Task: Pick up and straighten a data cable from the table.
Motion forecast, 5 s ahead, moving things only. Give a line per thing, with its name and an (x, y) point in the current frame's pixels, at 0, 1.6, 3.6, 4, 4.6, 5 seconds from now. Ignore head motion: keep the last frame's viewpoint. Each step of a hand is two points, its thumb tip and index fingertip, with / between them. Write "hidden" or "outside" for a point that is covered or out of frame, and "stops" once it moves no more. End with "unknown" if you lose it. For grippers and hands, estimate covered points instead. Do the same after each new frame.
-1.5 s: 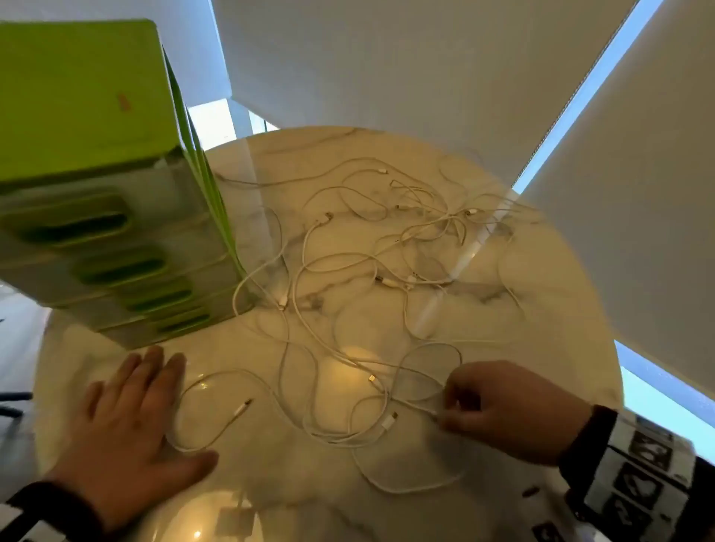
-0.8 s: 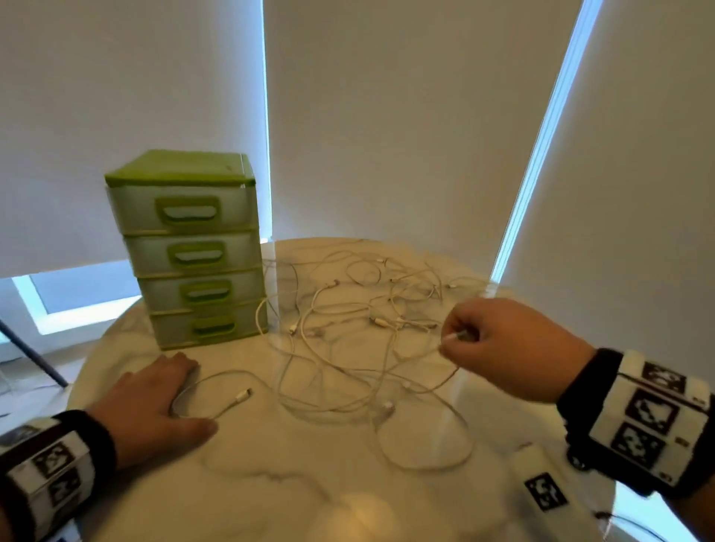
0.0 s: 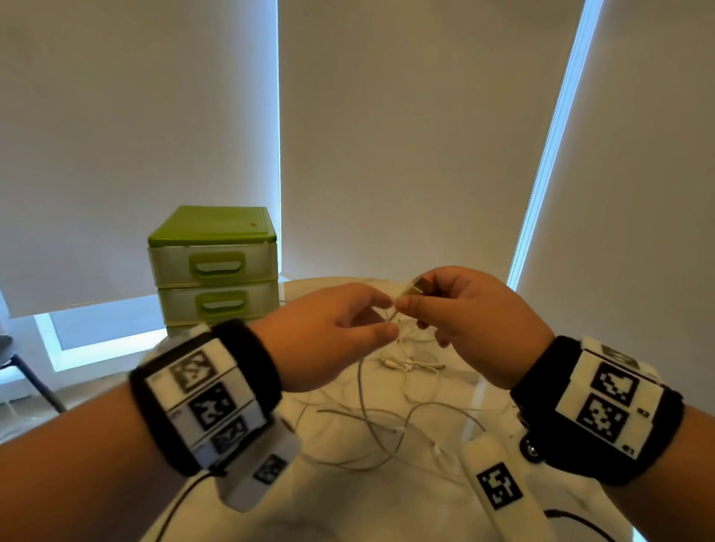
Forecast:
white data cable: (362, 386) (315, 369) (467, 477) (439, 379) (412, 450) (399, 411)
white data cable: (426, 367) (426, 367) (426, 367) (426, 367) (426, 367) (422, 405)
left hand: (403, 321)/(401, 309) (142, 159)/(131, 170) (422, 316)/(454, 350) (352, 268)/(384, 280) (332, 327)/(351, 331) (336, 336)/(356, 345)
right hand: (394, 298)/(401, 304) (449, 327)/(430, 340) (641, 429)/(590, 400) (516, 472)/(544, 502) (628, 468)/(635, 475) (396, 371)/(412, 377)

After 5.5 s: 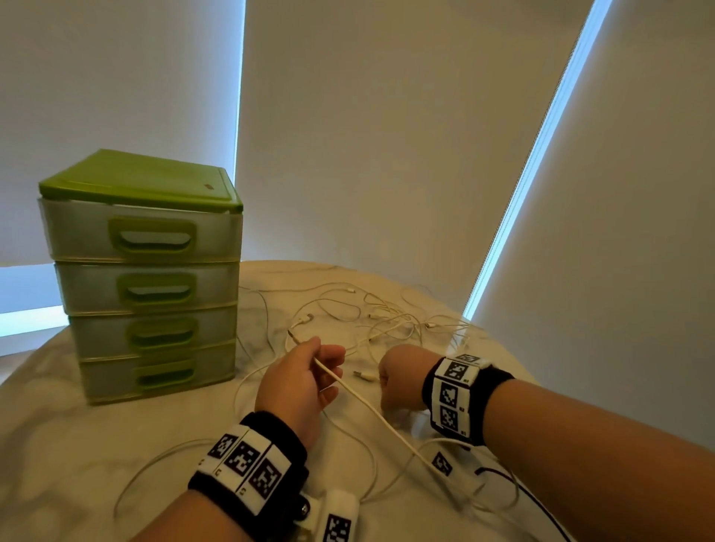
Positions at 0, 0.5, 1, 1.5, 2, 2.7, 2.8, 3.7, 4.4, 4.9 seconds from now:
white data cable: (385, 422) (384, 425) (371, 411) (377, 468) (344, 451) (340, 448) (340, 449) (390, 471) (378, 449) (362, 450)
white data cable: (402, 425) (383, 320) (370, 361) (433, 363) (473, 278) (496, 252) (491, 239) (447, 387) (399, 443) (356, 439)
left hand: (317, 340)/(344, 352) (317, 338)/(343, 352) (333, 334)/(357, 341) (267, 303)/(275, 324) (275, 311)/(283, 333) (282, 320)/(286, 337) (282, 320)/(286, 337) (379, 341)/(385, 342) (341, 327)/(360, 344) (346, 332)/(364, 352)
right hand: (389, 407)/(393, 397) (411, 313)/(388, 309) (370, 374)/(369, 358) (544, 361)/(542, 372) (568, 185)/(560, 224) (587, 96)/(520, 131) (587, 73)/(513, 112) (386, 304)/(359, 324) (455, 371)/(456, 384) (408, 149)/(395, 181)

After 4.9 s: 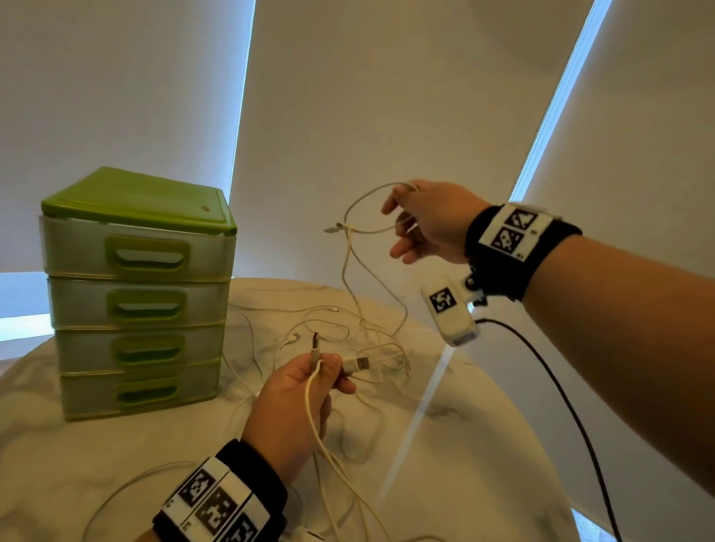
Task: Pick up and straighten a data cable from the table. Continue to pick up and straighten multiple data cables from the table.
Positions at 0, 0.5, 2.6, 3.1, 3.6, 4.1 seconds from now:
white data cable: (341, 475) (332, 483) (387, 478) (372, 471) (360, 466) (350, 461)
left hand: (331, 356)/(347, 376) (356, 369)/(363, 394) (354, 373)/(364, 392) unknown
right hand: (397, 184)/(383, 212) (359, 302)/(362, 291) outside/(368, 541) unknown

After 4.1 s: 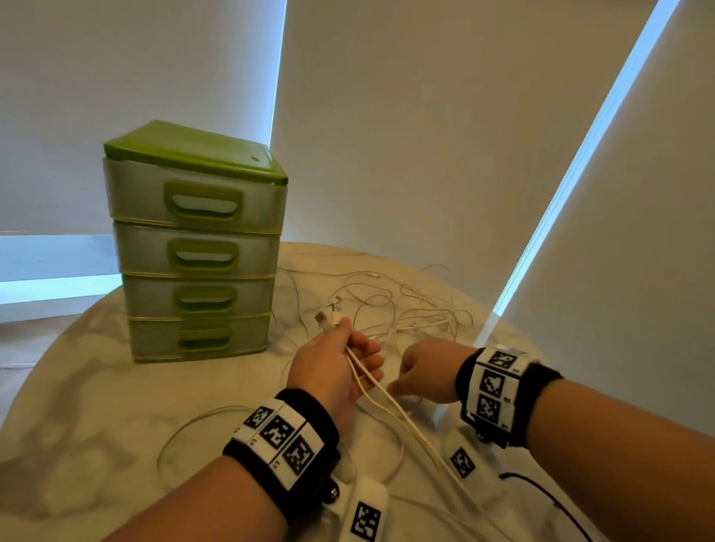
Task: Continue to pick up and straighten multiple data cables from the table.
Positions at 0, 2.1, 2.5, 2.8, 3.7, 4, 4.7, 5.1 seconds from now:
white data cable: (402, 419) (436, 406) (400, 462) (396, 438) (410, 459) (402, 438) (389, 448) (390, 484)
white data cable: (423, 402) (423, 402) (423, 402) (423, 402) (438, 398) (427, 343) (461, 379) (514, 465)
left hand: (350, 317)/(368, 340) (308, 294)/(313, 303) (326, 316)/(338, 318) (335, 320)/(355, 323) (359, 330)/(373, 345) (394, 337)/(416, 345) (308, 294)/(323, 315) (418, 366)/(430, 392)

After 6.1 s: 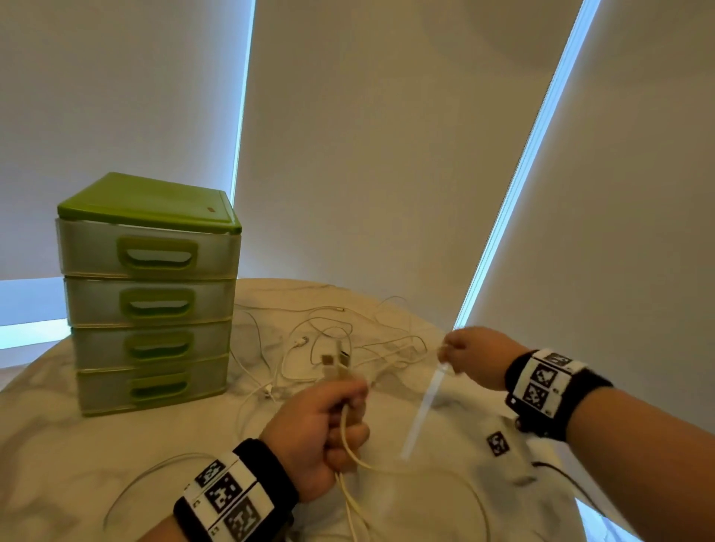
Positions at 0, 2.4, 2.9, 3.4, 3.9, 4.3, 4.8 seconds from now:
white data cable: (352, 503) hidden (334, 472) (329, 467) (340, 478) (349, 476) (343, 494)
white data cable: (375, 364) (375, 364) (313, 374) (311, 365) (377, 392) (363, 438) (395, 442)

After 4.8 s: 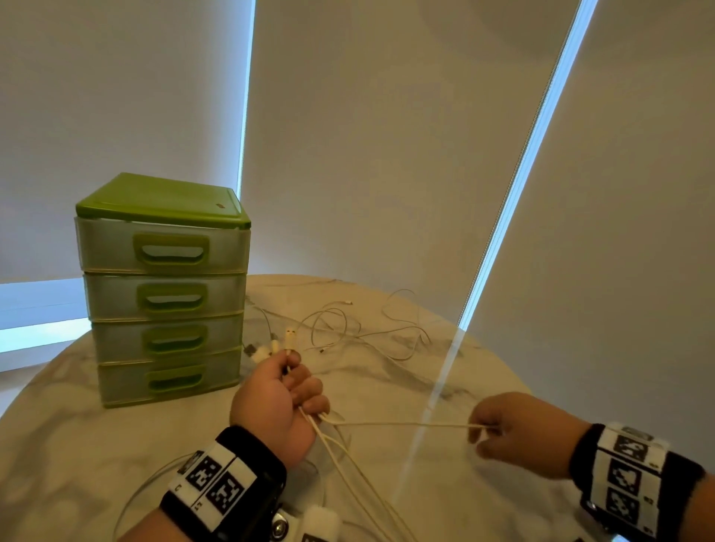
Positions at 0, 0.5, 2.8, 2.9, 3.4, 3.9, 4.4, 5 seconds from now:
white data cable: (357, 478) (343, 481) (403, 506) (393, 490) (459, 430) (445, 459) (462, 502) (463, 510)
white data cable: (408, 425) (438, 401) (440, 535) hidden hidden hidden hidden hidden
left hand: (293, 352)/(294, 362) (303, 356)/(303, 365) (366, 373)/(382, 394) (366, 372)/(380, 394) (298, 318)/(302, 332) (287, 337)/(283, 347) (310, 381)/(310, 388) (285, 343)/(279, 355)
right hand: (474, 448)/(473, 449) (503, 466)/(494, 444) (548, 481)/(490, 434) (382, 510)/(372, 438) (646, 491)/(662, 505) (575, 504)/(609, 521) outside outside

